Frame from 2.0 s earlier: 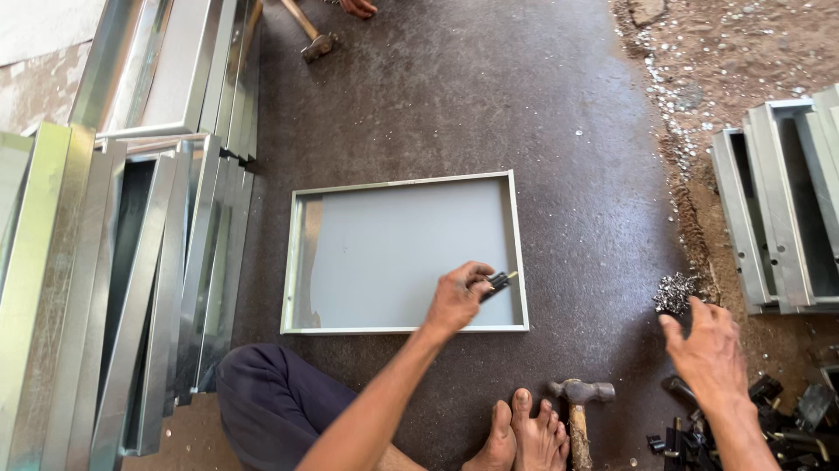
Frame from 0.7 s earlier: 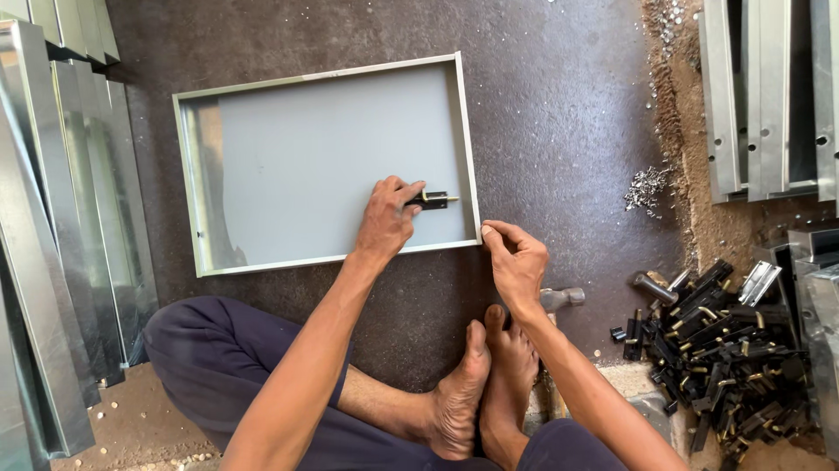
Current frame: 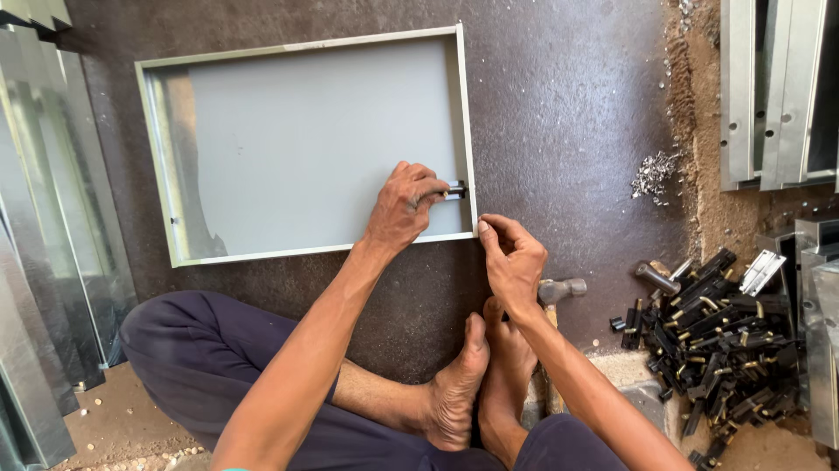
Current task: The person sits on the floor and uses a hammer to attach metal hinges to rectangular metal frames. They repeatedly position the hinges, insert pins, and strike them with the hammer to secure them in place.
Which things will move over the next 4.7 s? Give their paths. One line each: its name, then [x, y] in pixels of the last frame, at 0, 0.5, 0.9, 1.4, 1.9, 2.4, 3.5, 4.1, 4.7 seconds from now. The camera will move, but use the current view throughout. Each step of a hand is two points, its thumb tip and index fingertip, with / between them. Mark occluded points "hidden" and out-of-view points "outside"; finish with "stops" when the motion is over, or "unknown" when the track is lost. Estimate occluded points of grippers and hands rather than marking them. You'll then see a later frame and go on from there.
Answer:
black hinge with brass pin: [450, 190] [458, 188] [464, 189] [482, 185] [477, 187] [478, 187] [489, 185] stops
wooden-handled ball-peen hammer: [551, 318] [551, 318] [551, 318] [551, 318] [576, 312] [520, 225] [572, 286] [572, 286] [569, 265]
slim steel punch: [422, 199] [421, 196] [431, 196] [455, 196] [450, 192] [457, 192] hidden [488, 181] [494, 169]
left hand: [438, 195]/[447, 186] [448, 201]/[448, 186] [453, 201]/[454, 187] [473, 198]/[470, 187] [487, 198]/[472, 185] [475, 195]/[476, 186] [468, 193]/[466, 172] [507, 193]/[516, 180] [494, 175]/[495, 168]
right hand: [484, 223]/[486, 214] [495, 180]/[495, 171] [480, 208]/[489, 207] [529, 253]/[544, 237] [587, 381]/[586, 376] [538, 270]/[547, 291] [692, 256]/[705, 261] [588, 291]/[615, 268] [585, 319]/[572, 334]

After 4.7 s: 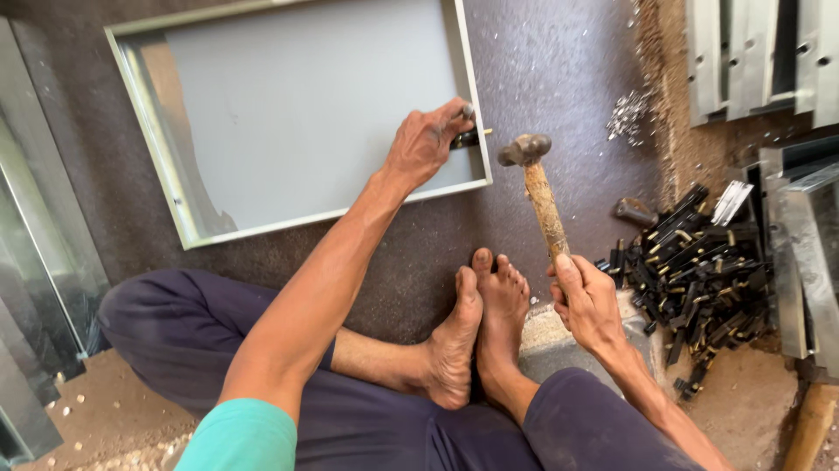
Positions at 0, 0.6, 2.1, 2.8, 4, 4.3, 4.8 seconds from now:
wooden-handled ball-peen hammer: [544, 209] [611, 164] [546, 239] [537, 243] [532, 214] [525, 218] [527, 221]
slim steel punch: [464, 116] [463, 124] [413, 101] [464, 109] [431, 112] [410, 93] [463, 98]
left hand: [465, 123]/[466, 115] [458, 130]/[468, 113] [441, 100]/[440, 86] [464, 116]/[469, 101] [444, 139]/[433, 119] [439, 117]/[417, 96] [465, 109]/[470, 98]
right hand: [562, 260]/[550, 275] [600, 241]/[581, 266] [557, 286]/[549, 312] [551, 288]/[547, 317] [547, 262]/[545, 292] [542, 265]/[539, 295] [545, 268]/[545, 299]

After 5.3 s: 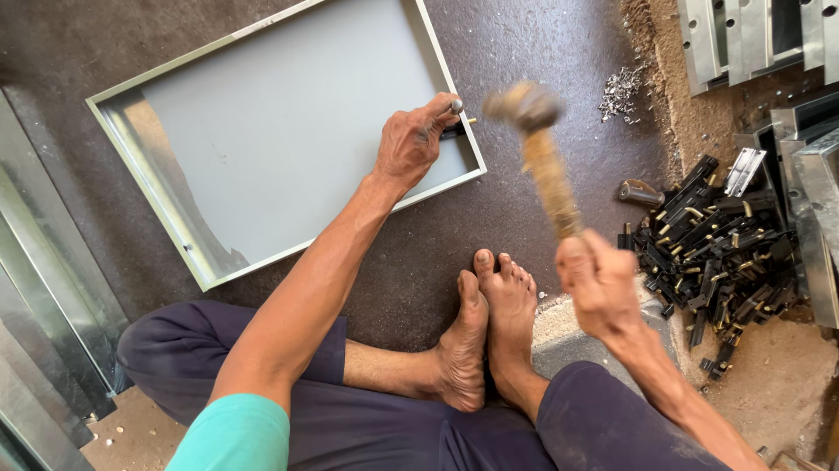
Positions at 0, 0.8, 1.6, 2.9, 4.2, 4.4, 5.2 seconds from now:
wooden-handled ball-peen hammer: [548, 177] [581, 146] [721, 250] [544, 209] [609, 244] [607, 253] [607, 253]
slim steel punch: [454, 110] [455, 106] hidden hidden hidden hidden [385, 198]
short thick steel rivet setter: [640, 195] [640, 195] hidden [451, 111] [531, 206] [577, 282] hidden
left hand: [450, 116]/[459, 105] [443, 118]/[456, 101] [639, 204]/[651, 191] [446, 117]/[455, 100] [465, 147]/[452, 123] [458, 171]/[432, 135] [424, 195]/[398, 187]
right hand: [575, 244]/[568, 270] [568, 222]/[574, 238] [695, 306]/[666, 328] [564, 257]/[563, 285] [624, 275]/[641, 276] [623, 201]/[634, 189] [499, 192]/[496, 180]

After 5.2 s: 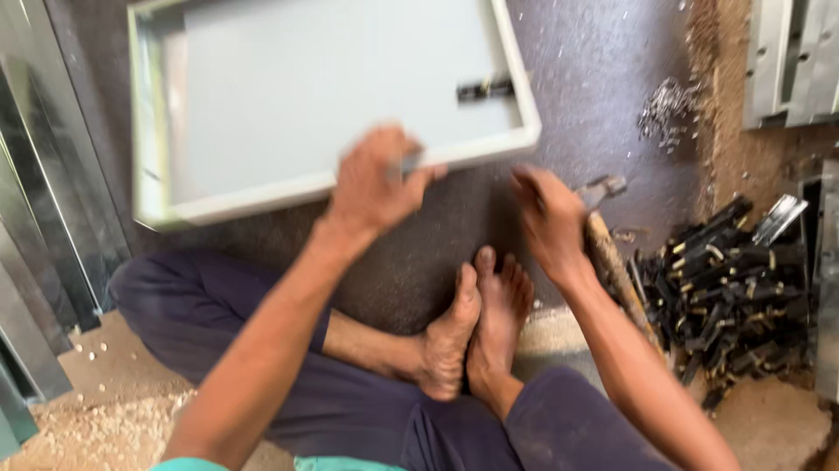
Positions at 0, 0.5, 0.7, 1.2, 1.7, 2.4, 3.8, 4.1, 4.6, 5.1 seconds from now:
grey rectangular metal tray frame: [328, 92] [310, 102] [305, 100] [301, 100] [281, 99] [247, 73] stops
black hinge with brass pin: [485, 90] [457, 92] [455, 82] [450, 88] [439, 83] [429, 89] stops
wooden-handled ball-peen hammer: [613, 262] [581, 244] [594, 247] [513, 168] [530, 171] [546, 160] [587, 138] [598, 197] [553, 153] [560, 215]
left hand: [443, 171]/[418, 158] [440, 174]/[428, 158] [442, 166]/[432, 156] [448, 172]/[436, 167] [448, 176]/[441, 171] [460, 71]/[444, 74] [454, 76]/[452, 60] [460, 86]/[449, 74] [459, 81]/[447, 55] [469, 74]/[455, 67]
right hand: [518, 184]/[518, 172] [576, 245]/[602, 224] [603, 289]/[635, 284] [533, 237]/[533, 258] [541, 241]/[540, 271] [548, 243]/[545, 268] [562, 228]/[557, 245] [591, 269]/[573, 296] [556, 219]/[546, 247] [573, 269]/[574, 289]

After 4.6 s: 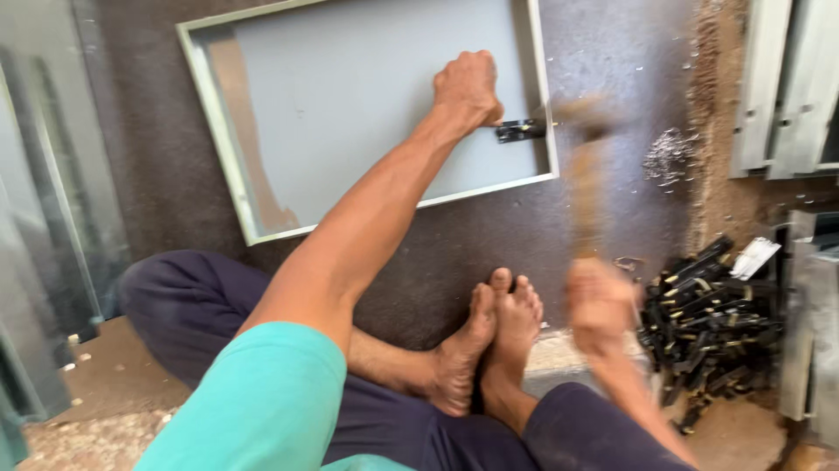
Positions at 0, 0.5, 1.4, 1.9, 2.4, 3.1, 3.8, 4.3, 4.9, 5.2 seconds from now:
grey rectangular metal tray frame: [374, 105] [374, 105] [374, 105] [331, 111] [332, 102] outside [329, 89] [330, 125] [342, 146] [342, 146]
black hinge with brass pin: [520, 131] [520, 131] [520, 131] [471, 150] [465, 146] [465, 146] [465, 146] [181, 79] [209, 92] [209, 92]
black hinge with brass pin: hidden hidden hidden hidden hidden hidden hidden hidden [662, 290] [463, 161]
wooden-handled ball-peen hammer: [586, 190] [574, 243] [581, 248] [566, 185] [599, 266] [595, 268] stops
slim steel punch: hidden hidden hidden [436, 177] hidden hidden hidden hidden [494, 242] [470, 206]
left hand: [481, 114]/[472, 90] [491, 109]/[478, 101] [483, 161]/[446, 173] [442, 170]/[423, 195] [441, 203]/[405, 180] outside [331, 189]/[345, 214] [458, 235]/[436, 218] [516, 258]/[498, 257] [463, 177]/[465, 144]
right hand: [582, 248]/[569, 272] [586, 292]/[582, 310] [612, 293]/[618, 265] [631, 207]/[632, 184] [618, 310]/[626, 290] [599, 117]/[605, 86] [630, 231]/[634, 227] [668, 259]/[668, 252] [638, 269]/[652, 266] [638, 184]/[663, 166]

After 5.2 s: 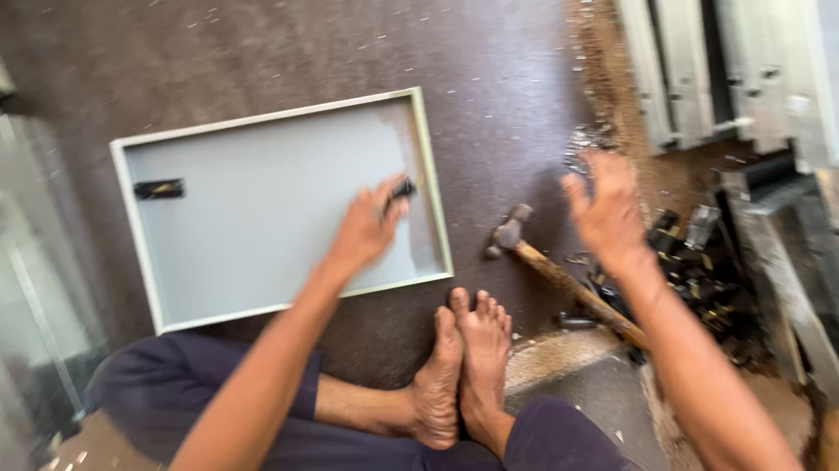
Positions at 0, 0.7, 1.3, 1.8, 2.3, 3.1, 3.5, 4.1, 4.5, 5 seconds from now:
black hinge with brass pin: [401, 191] [367, 126] [372, 114] [367, 110] [384, 105] [374, 121] [376, 123] [392, 124] stops
wooden-handled ball-peen hammer: [564, 280] [564, 280] [564, 280] [564, 280] [564, 280] [480, 175] [462, 154] [669, 176] [653, 230] [598, 144]
slim steel punch: [413, 230] [349, 165] [353, 161] [353, 159] [372, 154] [387, 156] [386, 161] [410, 132] [427, 111] [426, 110]
left hand: [404, 205]/[401, 175] [369, 156]/[378, 150] [383, 156]/[379, 138] [385, 153]/[380, 138] [403, 147]/[399, 134] [409, 149]/[401, 147] [404, 154]/[400, 146] [565, 294]/[582, 293] [452, 120]/[454, 94] [425, 124]/[426, 103]
right hand: [565, 179]/[584, 157] [571, 151]/[584, 155] [431, 125]/[423, 115] [411, 158]/[424, 158] [494, 234]/[507, 213] [483, 219]/[490, 227] [484, 205]/[492, 236] [655, 240]/[630, 265] [642, 295]/[626, 316] [586, 241]/[576, 260]

